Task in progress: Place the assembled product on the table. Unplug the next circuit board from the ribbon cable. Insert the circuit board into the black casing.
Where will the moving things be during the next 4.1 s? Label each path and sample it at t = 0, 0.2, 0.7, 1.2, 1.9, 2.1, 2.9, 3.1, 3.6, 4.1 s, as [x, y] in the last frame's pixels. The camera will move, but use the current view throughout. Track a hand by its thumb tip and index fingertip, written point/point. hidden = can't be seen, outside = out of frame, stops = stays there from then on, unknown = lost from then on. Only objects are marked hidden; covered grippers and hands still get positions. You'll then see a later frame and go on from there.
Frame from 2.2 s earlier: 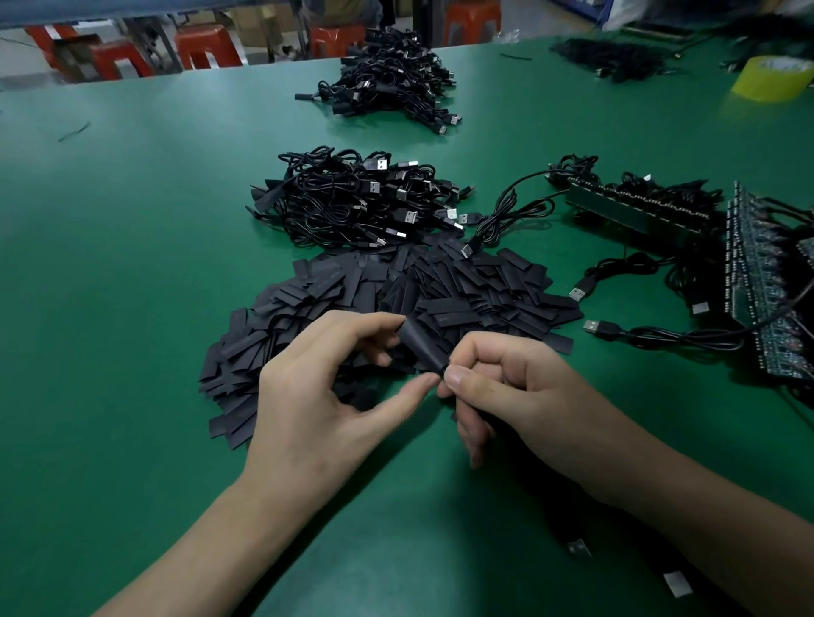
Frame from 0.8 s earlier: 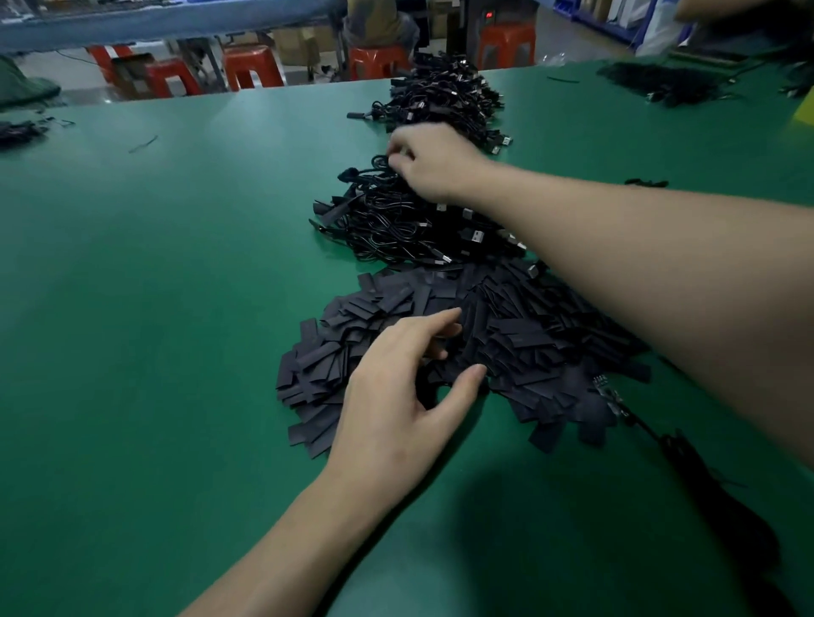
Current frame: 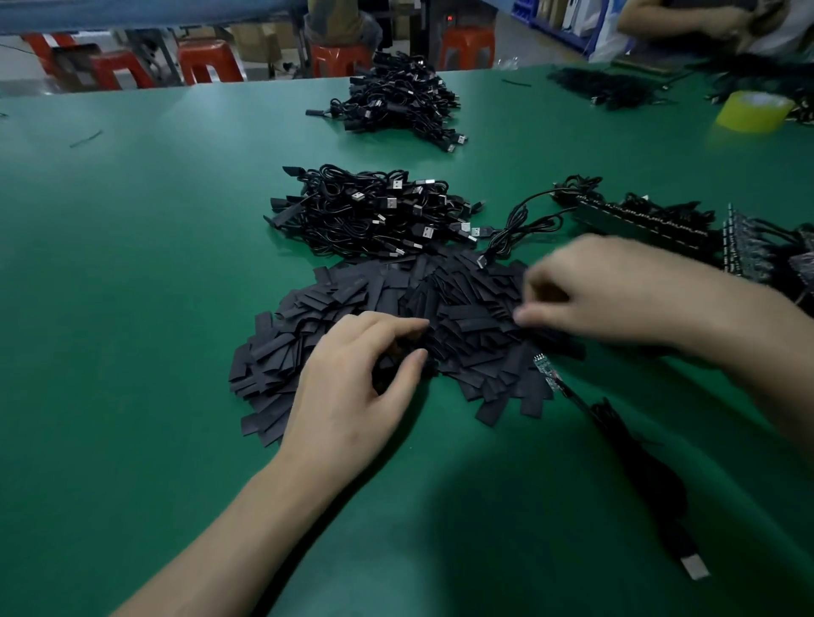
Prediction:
black USB cable with small circuit board: [636, 461] [640, 464] [596, 404] [603, 413] [596, 414] [589, 408] [560, 433] [567, 433] [552, 444] [550, 434]
black sleeve casing: hidden hidden hidden hidden [490, 330] [464, 334] [442, 379] [446, 384] [457, 386] [445, 368]
left hand: [419, 353]/[423, 324] [419, 362]/[426, 338] [456, 348]/[445, 336] [485, 320]/[479, 308] [499, 332]/[490, 310] [462, 345]/[454, 318] [454, 391]/[444, 363] [453, 402]/[448, 367] [469, 393]/[469, 368] [453, 376]/[460, 359]
right hand: [505, 319]/[539, 320] [537, 386]/[576, 370] [508, 317]/[519, 306] [523, 316]/[525, 300] [504, 327]/[503, 333] [520, 313]/[484, 321] [484, 375]/[487, 379] [487, 372]/[490, 377] [476, 378]/[481, 366] [481, 368]/[482, 366]

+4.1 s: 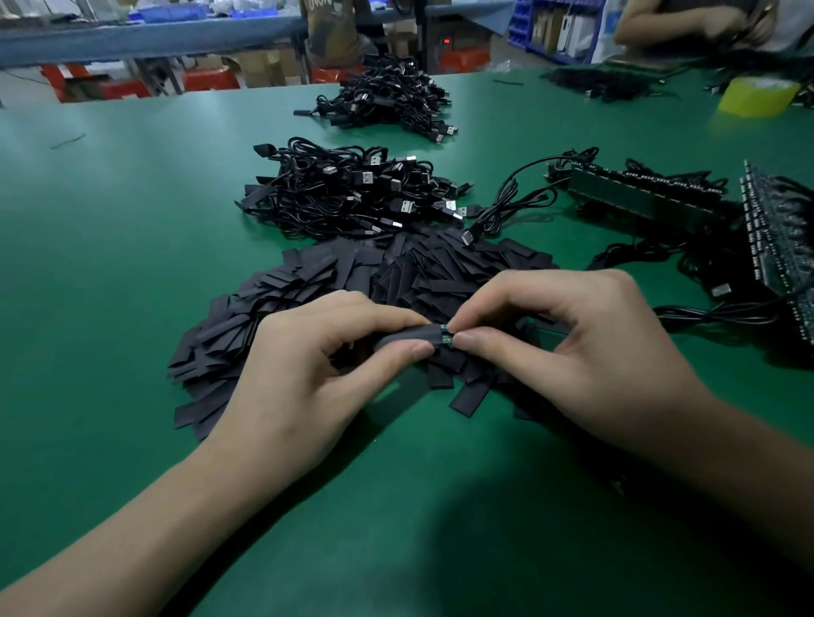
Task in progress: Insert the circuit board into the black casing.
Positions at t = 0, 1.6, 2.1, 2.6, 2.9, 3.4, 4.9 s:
black USB cable with small circuit board: [541, 410] [527, 433] [524, 442] [471, 452] [468, 453] [468, 459] [448, 442]
black sleeve casing: [413, 337] [424, 345] [435, 351] [429, 317] [435, 314] [431, 320] [395, 297]
right hand: [456, 336]/[458, 332] [463, 342]/[447, 352] [457, 347]/[445, 360] [459, 340]/[444, 342] [457, 340]/[440, 340] [452, 343]/[438, 340] [436, 389]/[413, 319]

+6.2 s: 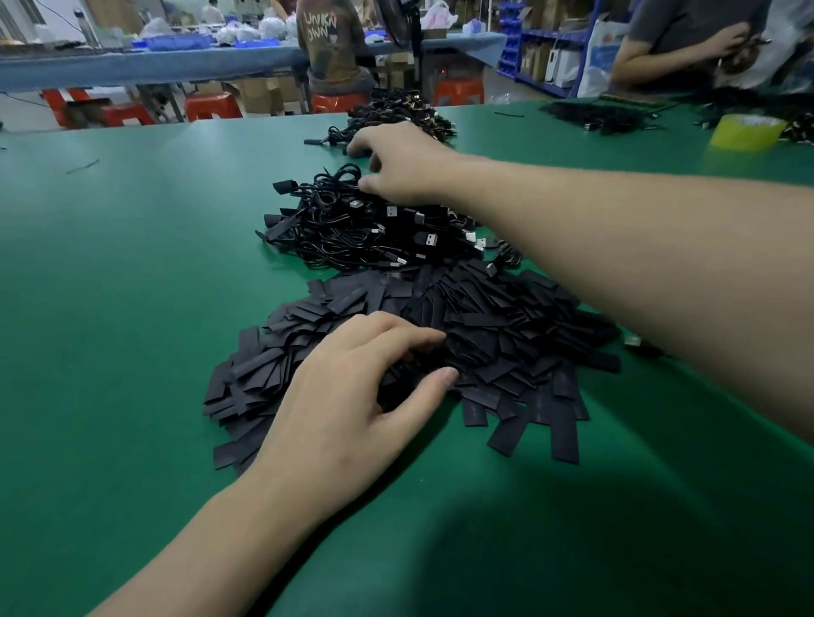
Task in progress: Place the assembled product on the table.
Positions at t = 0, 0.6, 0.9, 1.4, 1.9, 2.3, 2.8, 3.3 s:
circuit board strip with cables: [673, 234] [673, 234] [673, 234] [687, 233] [680, 221] [686, 244] [697, 234] [699, 217]
left hand: [449, 368]/[444, 339] [481, 382]/[470, 359] [521, 306]/[513, 295] [631, 235]/[642, 193] [639, 207]/[636, 195] [652, 236]/[632, 231] [680, 233]/[665, 218] [690, 189]/[675, 187]
right hand: [360, 177]/[351, 144] [626, 246]/[633, 213] [567, 295]/[576, 265] [565, 294]/[575, 284] [564, 291]/[569, 287] [570, 287]/[587, 271] [575, 286]/[594, 260] [569, 295]/[590, 268]

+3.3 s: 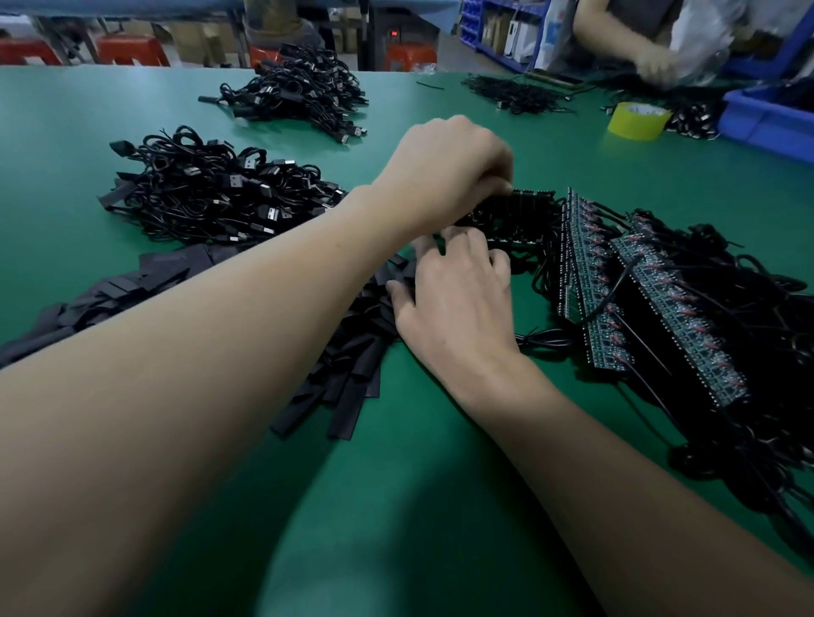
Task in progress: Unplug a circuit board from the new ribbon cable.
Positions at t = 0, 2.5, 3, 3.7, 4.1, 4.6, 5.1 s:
circuit board strip with cables: [515, 201] [70, 380] [258, 373] [235, 383] [217, 386] [253, 389] [194, 401]
black USB cable with small circuit board: hidden hidden [176, 548] [144, 540] [123, 544] [76, 441] [229, 298]
left hand: [512, 172]/[507, 170] [120, 490]/[158, 382] [177, 344]/[215, 378] [180, 363]/[192, 372] [166, 368]/[177, 379] [77, 305]/[96, 331] [164, 348]/[131, 381]
right hand: [395, 274]/[424, 248] [118, 346]/[153, 333] [298, 354]/[319, 354] [213, 355]/[224, 367] [208, 356]/[212, 369] [223, 352]/[219, 358] [208, 182]/[184, 225]

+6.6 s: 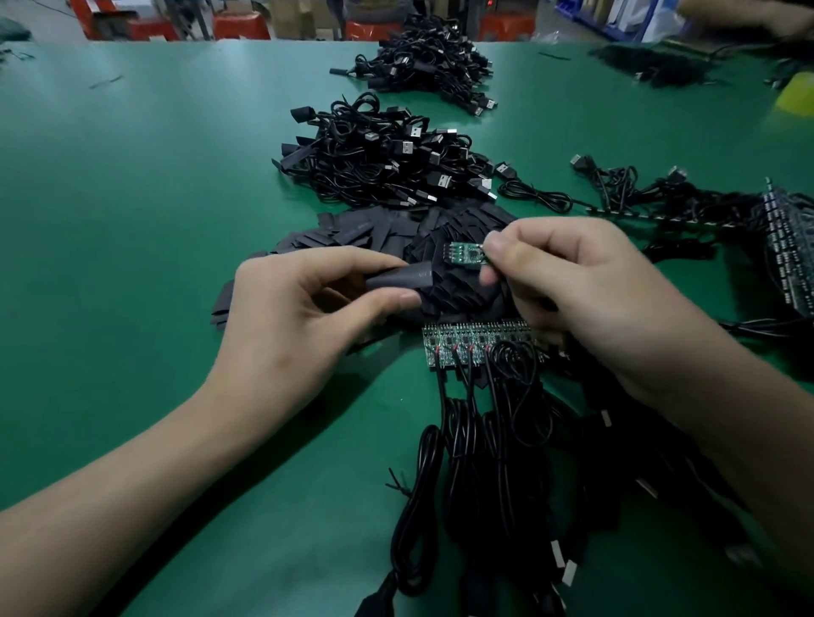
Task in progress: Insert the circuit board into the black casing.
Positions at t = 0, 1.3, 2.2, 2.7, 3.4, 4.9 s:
black USB cable with small circuit board: [566, 350] [560, 371] [561, 371] [546, 376] [529, 300] [537, 352]
black sleeve casing: [402, 276] [408, 292] [411, 292] [419, 307] [397, 283] [411, 261]
left hand: [416, 296]/[413, 265] [422, 305]/[419, 270] [423, 305]/[427, 270] [435, 319]/[440, 285] [418, 291]/[424, 270] [410, 274]/[390, 224]
right hand: [489, 232]/[479, 286] [463, 266]/[464, 310] [464, 267]/[465, 318] [450, 283]/[455, 330] [467, 280]/[460, 280] [462, 273]/[460, 298]

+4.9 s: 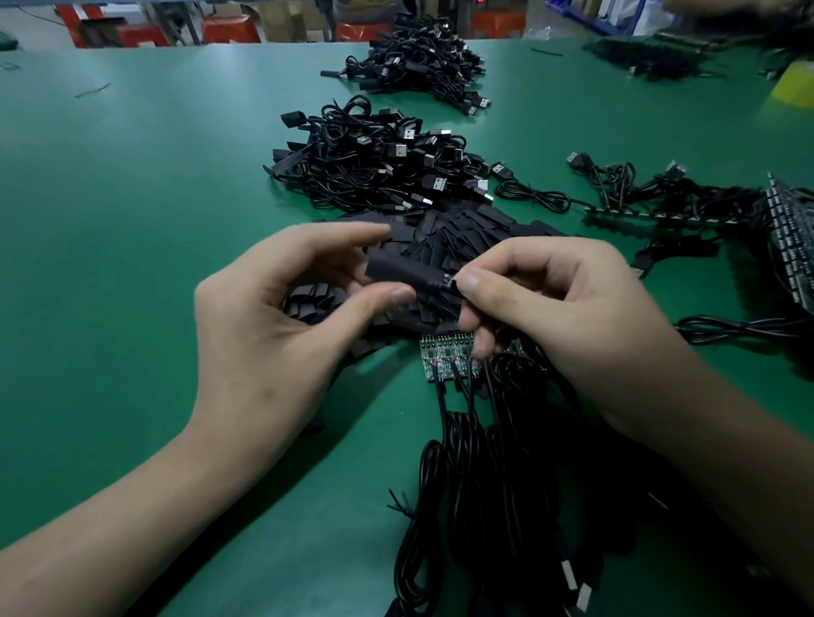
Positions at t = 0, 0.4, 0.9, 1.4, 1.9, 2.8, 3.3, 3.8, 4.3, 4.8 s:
black USB cable with small circuit board: [541, 363] [536, 379] [541, 355] [535, 365] [526, 308] [520, 332] [527, 326] [524, 318] [528, 321] [535, 279]
black sleeve casing: [407, 271] [413, 276] [418, 280] [417, 280] [412, 279] [408, 320] [411, 315] [411, 317] [413, 324] [429, 280]
left hand: [406, 285]/[384, 233] [408, 286]/[387, 236] [389, 285]/[393, 273] [391, 282]/[388, 263] [395, 279]/[386, 260] [438, 334]/[442, 323] [430, 319]/[447, 306] [435, 328]/[446, 306] [437, 339]/[449, 320] [386, 274]/[391, 256]
right hand: [461, 282]/[459, 308] [454, 292]/[449, 309] [469, 292]/[445, 288] [459, 299]/[440, 290] [450, 294]/[437, 287] [455, 313]/[457, 309] [457, 304]/[458, 303] [450, 311]/[455, 308] [449, 323]/[445, 313] [459, 291]/[454, 287]

